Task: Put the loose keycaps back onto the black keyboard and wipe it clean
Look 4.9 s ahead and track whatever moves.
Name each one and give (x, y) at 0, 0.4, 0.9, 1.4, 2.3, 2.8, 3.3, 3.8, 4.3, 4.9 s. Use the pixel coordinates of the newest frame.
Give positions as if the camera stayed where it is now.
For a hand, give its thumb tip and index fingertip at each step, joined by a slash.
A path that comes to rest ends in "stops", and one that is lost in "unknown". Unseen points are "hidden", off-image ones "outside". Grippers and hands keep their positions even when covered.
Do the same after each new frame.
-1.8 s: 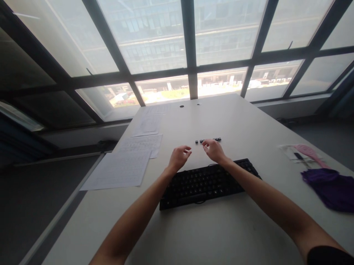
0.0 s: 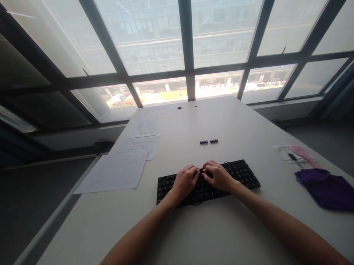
black keycap: (201, 143) (201, 143) (201, 143) (200, 142) (208, 169) (209, 168) (209, 167) hidden hidden hidden
black keycap: (204, 142) (204, 142) (204, 142) (203, 141) (212, 167) (212, 167) (212, 167) hidden hidden hidden
black keycap: (206, 142) (206, 142) (206, 142) (206, 142) (206, 142) (206, 142) (206, 142) (206, 142) (207, 143) (216, 166)
black keycap: (211, 141) (211, 141) (211, 141) (211, 141) (211, 141) (211, 141) (211, 141) (211, 141) (212, 141) (220, 164)
left hand: (199, 172)/(201, 174) (199, 173)/(201, 176) (196, 150)/(197, 148) (201, 143)/(202, 143) (207, 169)/(211, 169) (208, 169)/(211, 173) (209, 170)/(209, 174) (205, 148)/(205, 144) (207, 144)/(208, 143) (214, 167)/(218, 167)
right hand: (204, 174)/(204, 175) (204, 172)/(204, 175) (208, 148)/(206, 147) (204, 141)/(202, 144) (213, 167)/(211, 169) (214, 170)/(211, 172) (213, 170)/(211, 172) (215, 144)/(212, 143) (212, 141)/(210, 144) (222, 164)/(220, 166)

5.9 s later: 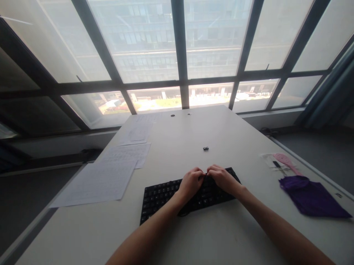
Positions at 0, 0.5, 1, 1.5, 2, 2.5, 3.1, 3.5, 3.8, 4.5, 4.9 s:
black keycap: (205, 149) (205, 149) (205, 149) (205, 148) (212, 171) (213, 173) (213, 172) (212, 173) (214, 174) hidden hidden
black keycap: (207, 149) (207, 149) (207, 149) (207, 149) (215, 168) (216, 171) (216, 171) (215, 173) (216, 173) hidden hidden
left hand: (203, 176)/(207, 178) (205, 178)/(207, 181) (202, 171)/(203, 167) (205, 149)/(207, 148) (211, 170)/(213, 170) (212, 174)/(215, 175) (212, 174)/(215, 175) (213, 173)/(215, 176) (213, 176)/(216, 177) (170, 180)/(173, 171) (148, 224)/(145, 204)
right hand: (212, 174)/(207, 180) (208, 178)/(205, 179) (212, 167)/(208, 166) (208, 149)/(204, 150) (216, 168)/(214, 168) (217, 172)/(215, 174) (218, 171)/(216, 173) (218, 172)/(214, 176) (220, 173)/(214, 177) (232, 179)/(226, 170) (231, 188)/(231, 175)

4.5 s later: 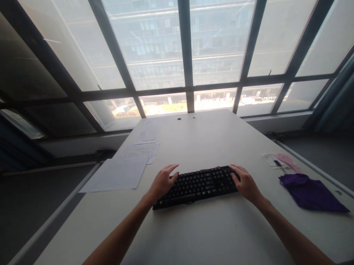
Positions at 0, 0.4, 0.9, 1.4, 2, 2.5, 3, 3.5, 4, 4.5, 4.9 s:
black keyboard: (197, 185) (197, 186) (195, 186) (207, 168) (238, 143) (243, 144) stops
purple cloth: (311, 194) (311, 194) (311, 194) (311, 194) (311, 194) (305, 186) (277, 191) (240, 180) (189, 209) (280, 214) (223, 218)
left hand: (178, 172)/(180, 165) (159, 208)/(156, 193) (155, 206)/(155, 195) (175, 183)/(172, 169) (218, 150)/(212, 141) (213, 181)/(211, 168) (263, 198)/(266, 188) (233, 184)/(233, 173) (178, 238)/(184, 215) (196, 255)/(206, 248) (191, 262)/(200, 247)
right hand: (233, 173)/(228, 166) (233, 182)/(233, 172) (227, 188)/(229, 176) (235, 169)/(233, 158) (260, 144)/(263, 139) (304, 179)/(299, 171) (266, 191)/(266, 181) (233, 179)/(231, 168) (184, 224)/(178, 204) (278, 210)/(271, 195) (224, 217)/(224, 199)

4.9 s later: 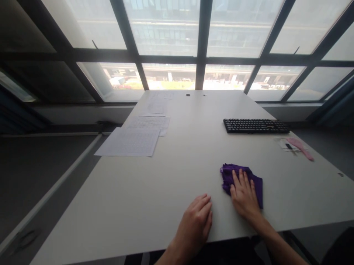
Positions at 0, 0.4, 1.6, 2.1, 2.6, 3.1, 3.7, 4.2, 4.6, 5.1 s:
purple cloth: (242, 184) (206, 185) (128, 190) (84, 203) (200, 186) (233, 177) (297, 174) (324, 171) stops
left hand: (209, 214)/(216, 205) (193, 216)/(199, 196) (149, 188)/(148, 174) (100, 196)/(94, 186) (206, 199)/(209, 182) (196, 199)/(206, 190) unknown
right hand: (233, 185)/(234, 172) (204, 188)/(202, 170) (200, 188)/(195, 184) (190, 202)/(187, 201) (189, 192)/(186, 176) (228, 184)/(225, 168) (277, 171)/(283, 164) (301, 165)/(296, 156) (217, 146)/(216, 137) (214, 148)/(212, 140)

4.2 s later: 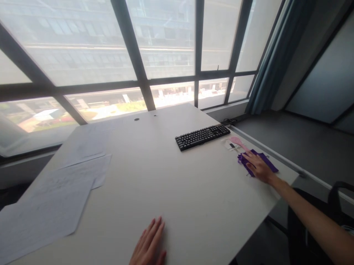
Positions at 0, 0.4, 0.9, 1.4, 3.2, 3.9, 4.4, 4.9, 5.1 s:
purple cloth: (258, 163) (257, 163) (257, 163) (257, 163) hidden hidden outside outside outside
pink hairbrush: (238, 143) (238, 143) (238, 143) (238, 143) (238, 142) (221, 145) (205, 148) outside outside
small black-bristled brush: (233, 146) (233, 146) (233, 146) (233, 146) (233, 146) (218, 152) (203, 156) outside outside
left hand: (158, 247)/(163, 226) (149, 188)/(147, 176) stops
right hand: (245, 163)/(241, 154) (172, 174)/(170, 163) (171, 176)/(168, 167) (231, 159)/(230, 153) (232, 143)/(241, 140) unknown

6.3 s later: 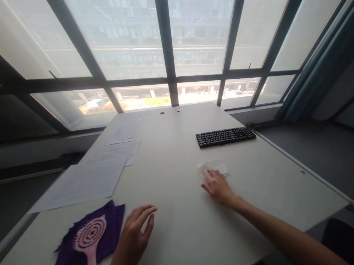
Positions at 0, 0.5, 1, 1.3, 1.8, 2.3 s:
black keyboard: (226, 137) (226, 137) (226, 137) (226, 137) (224, 137) (205, 154)
white wipe: (213, 171) (176, 193) (150, 199) (138, 204) (134, 209) (134, 209)
left hand: (153, 215)/(158, 209) (170, 209)/(173, 203) (146, 216)/(150, 201) (141, 219)/(140, 203) (202, 145)/(198, 143) (182, 171)/(172, 165)
right hand: (205, 183)/(204, 173) (186, 183)/(181, 180) (201, 155)/(200, 150) (237, 131)/(240, 130) (246, 132)/(250, 132) (231, 150)/(232, 145)

